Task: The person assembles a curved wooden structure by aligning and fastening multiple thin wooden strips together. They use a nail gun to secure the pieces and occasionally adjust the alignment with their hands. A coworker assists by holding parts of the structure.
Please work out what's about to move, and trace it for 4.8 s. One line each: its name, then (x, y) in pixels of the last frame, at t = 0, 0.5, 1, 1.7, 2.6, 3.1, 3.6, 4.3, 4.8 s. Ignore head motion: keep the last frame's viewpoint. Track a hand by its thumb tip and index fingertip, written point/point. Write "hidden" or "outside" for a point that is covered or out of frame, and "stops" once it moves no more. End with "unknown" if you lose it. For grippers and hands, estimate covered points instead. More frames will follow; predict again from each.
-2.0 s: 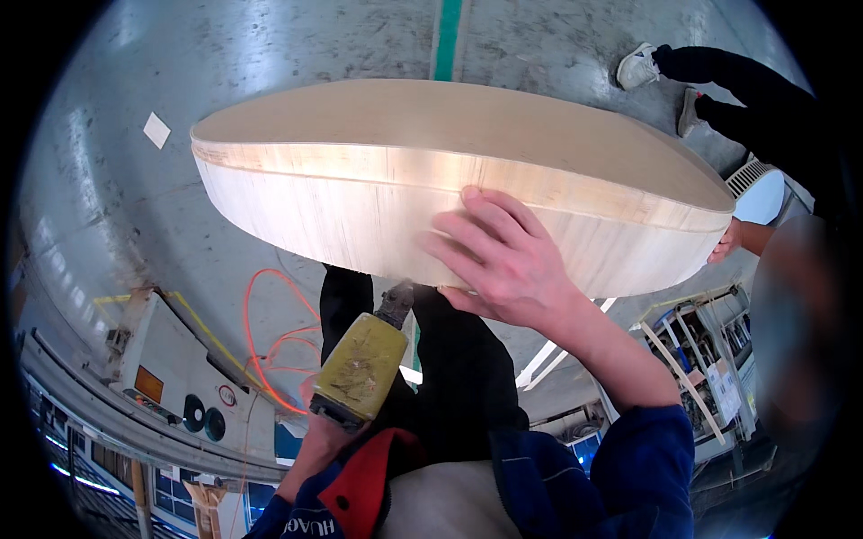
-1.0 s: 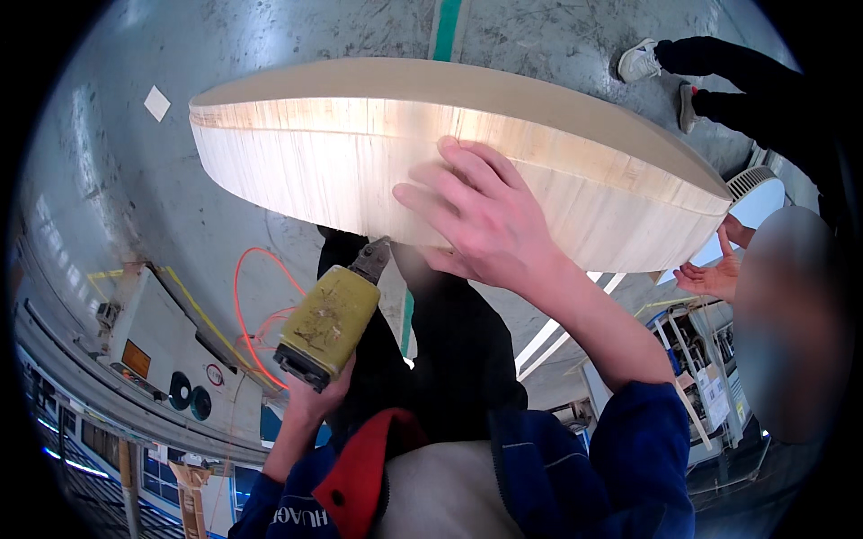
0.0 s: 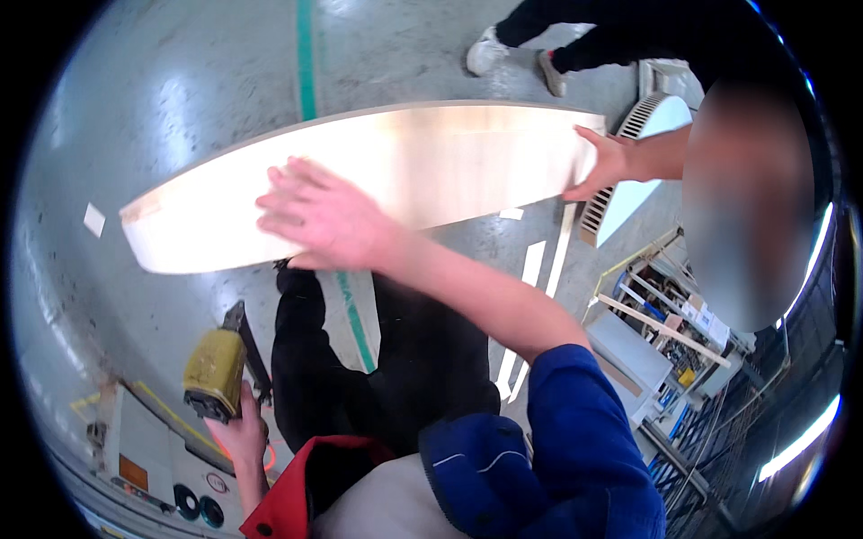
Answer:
yellow pneumatic nail gun: (220, 368) (390, 331) (486, 306) (556, 286) (560, 268) (549, 282) (546, 292) (549, 289) (560, 274)
wide bent plywood sheet: (371, 195) (470, 176) (470, 176) (526, 182) (527, 183) (520, 184) (516, 182) stops
left hand: (246, 387)/(231, 377) (415, 348)/(398, 335) (502, 323)/(494, 309) (574, 296)/(567, 287) (578, 264)/(567, 267) (571, 278)/(560, 279) (571, 294)/(557, 289) (575, 292)/(559, 285) (580, 272)/(576, 275)
right hand: (301, 263)/(270, 221) (507, 262)/(509, 244) (579, 210)/(581, 199) (583, 185)/(580, 153) stops

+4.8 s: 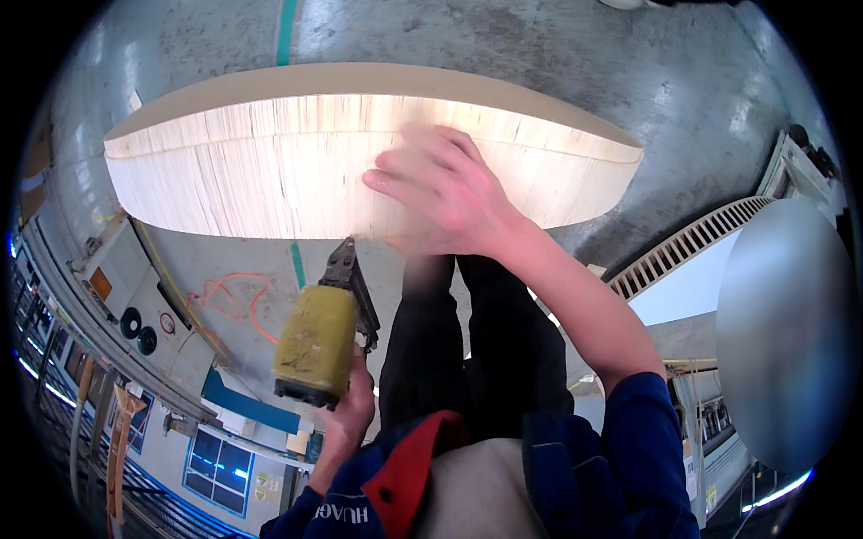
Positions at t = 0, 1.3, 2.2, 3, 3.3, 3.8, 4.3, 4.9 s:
yellow pneumatic nail gun: (320, 340) (589, 285) (599, 266) (621, 244) (628, 242) (618, 234) (613, 240) (629, 209)
wide bent plywood sheet: (361, 186) (503, 192) (519, 183) (519, 169) (518, 156) (509, 186) (512, 145) (522, 148)
left hand: (359, 358)/(361, 357) (590, 308)/(581, 285) (600, 284)/(592, 256) (632, 267)/(618, 249) (631, 263)/(624, 234) (620, 259)/(613, 226) (616, 262)/(613, 238) (626, 227)/(625, 207)
right hand: (407, 228)/(381, 177) (613, 187)/(606, 187) (606, 180)/(601, 180) (608, 176)/(603, 177) (608, 174)/(604, 176) (609, 175)/(605, 176) (607, 169)/(603, 173) (617, 175)/(611, 184)

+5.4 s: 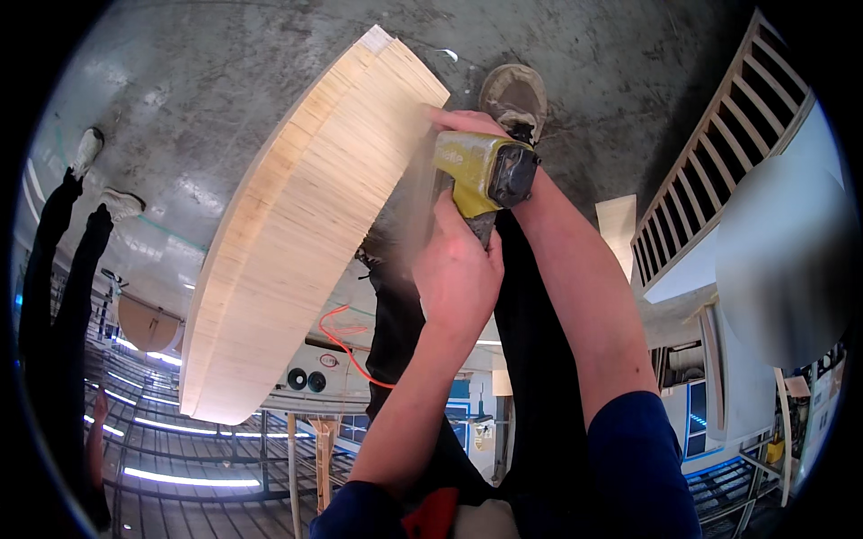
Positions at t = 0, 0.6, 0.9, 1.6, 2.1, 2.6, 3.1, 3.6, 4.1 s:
yellow pneumatic nail gun: (475, 175) (453, 298) (407, 323) (356, 371) (387, 391) (408, 422) (343, 425) (305, 425) (282, 424)
wide bent plywood sheet: (303, 236) (306, 248) (308, 262) (178, 194) stops
left hand: (488, 229)/(451, 198) (453, 339)/(427, 296) (418, 360)/(393, 330) (389, 380)/(367, 362) (437, 385)/(438, 382) (451, 401)/(461, 400) (362, 429)/(368, 426) (371, 420)/(376, 420) (292, 409)/(296, 407)
right hand: (438, 131)/(427, 125) (422, 130)/(425, 139) (424, 132)/(429, 137) (448, 171)/(445, 185) (269, 439)/(249, 434) (247, 437)/(226, 424) (220, 375)/(216, 369) (255, 510)/(253, 516) (242, 511)/(245, 517)

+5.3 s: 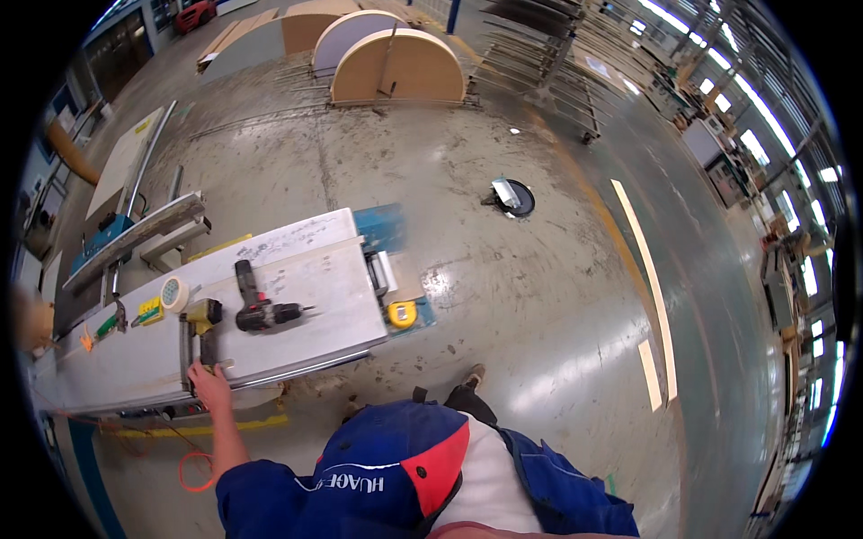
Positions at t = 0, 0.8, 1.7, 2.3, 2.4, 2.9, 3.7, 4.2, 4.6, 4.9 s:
yellow pneumatic nail gun: (200, 327) (225, 283) hidden hidden hidden hidden hidden hidden hidden hidden
left hand: (212, 368)/(196, 361) (478, 224)/(478, 216) (372, 223)/(374, 228) (515, 142)/(512, 145) (534, 153)/(531, 156) (549, 197)/(545, 199) (654, 215)/(650, 216) (678, 214)/(675, 215) (705, 233)/(703, 233) (711, 232)/(709, 232)
right hand: (533, 455)/(532, 457) (523, 186)/(518, 182) (558, 246)/(555, 251) (562, 293)/(559, 294) (572, 288)/(569, 289) (657, 297)/(656, 318) (714, 312)/(719, 328) (707, 334)/(705, 340) (729, 324)/(725, 334) (757, 305)/(759, 317)

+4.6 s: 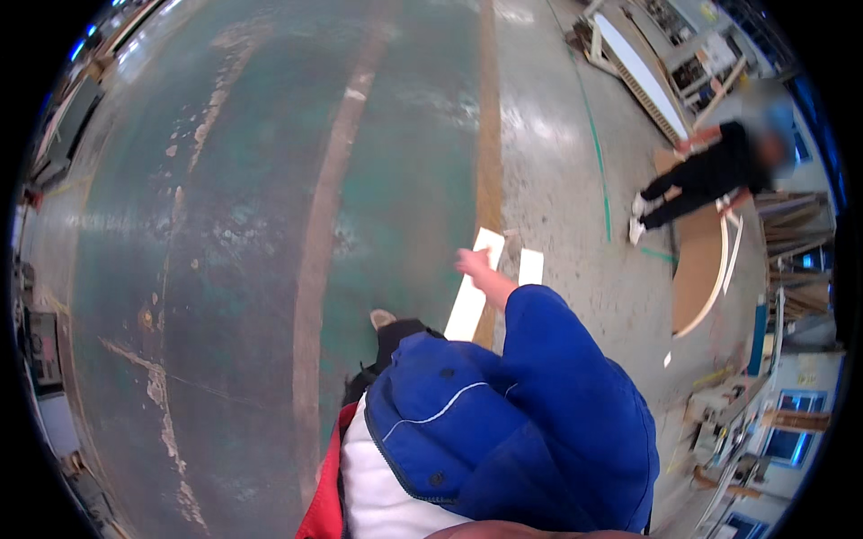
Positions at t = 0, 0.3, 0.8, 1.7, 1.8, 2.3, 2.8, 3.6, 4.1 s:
left hand: (306, 461)/(305, 459) (251, 444)/(252, 443) (109, 333)/(112, 333) (66, 255)/(69, 256) (50, 232)/(52, 234) (61, 217)/(63, 219) (45, 193)/(45, 193) (44, 168)/(45, 170) unknown
right hand: (446, 254)/(462, 246) (256, 161)/(281, 128) (309, 174)/(337, 180) (135, 122)/(148, 112) (138, 140)/(144, 138) (79, 115)/(83, 109) (82, 129)/(84, 129) unknown

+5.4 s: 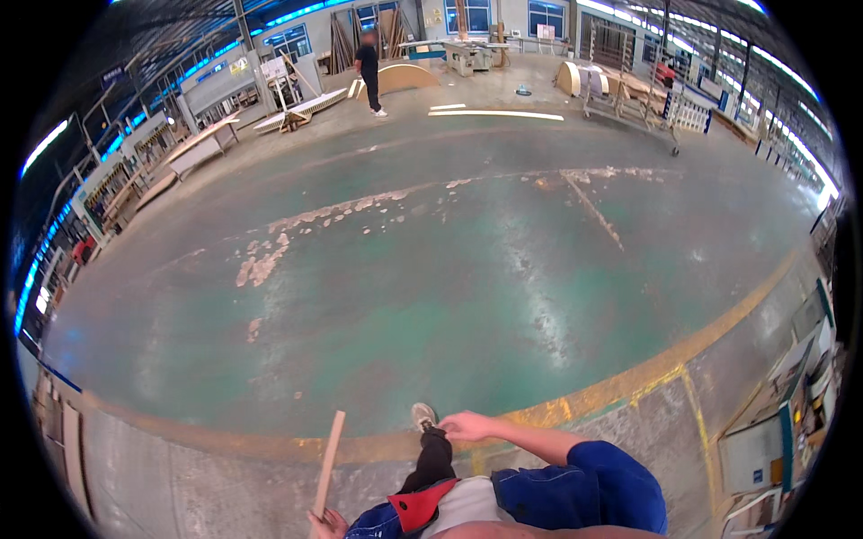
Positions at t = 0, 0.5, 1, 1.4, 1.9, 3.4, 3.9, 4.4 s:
long thin wooden strip: (324, 485) (348, 287) (389, 162) (410, 98) (436, 71) (424, 47) (417, 41) (418, 41)
left hand: (305, 507)/(309, 500) (338, 320)/(346, 320) (379, 193)/(382, 191) (406, 141)/(411, 140) (414, 60)/(406, 60) (416, 81)/(412, 83) (408, 76)/(407, 77) (418, 60)/(417, 62)
right hand: (452, 432)/(445, 423) (534, 362)/(536, 364) (479, 222)/(482, 230) (425, 120)/(422, 123) (444, 77)/(441, 79) (430, 53)/(429, 54) (436, 42)/(433, 43) (425, 45)/(424, 48)

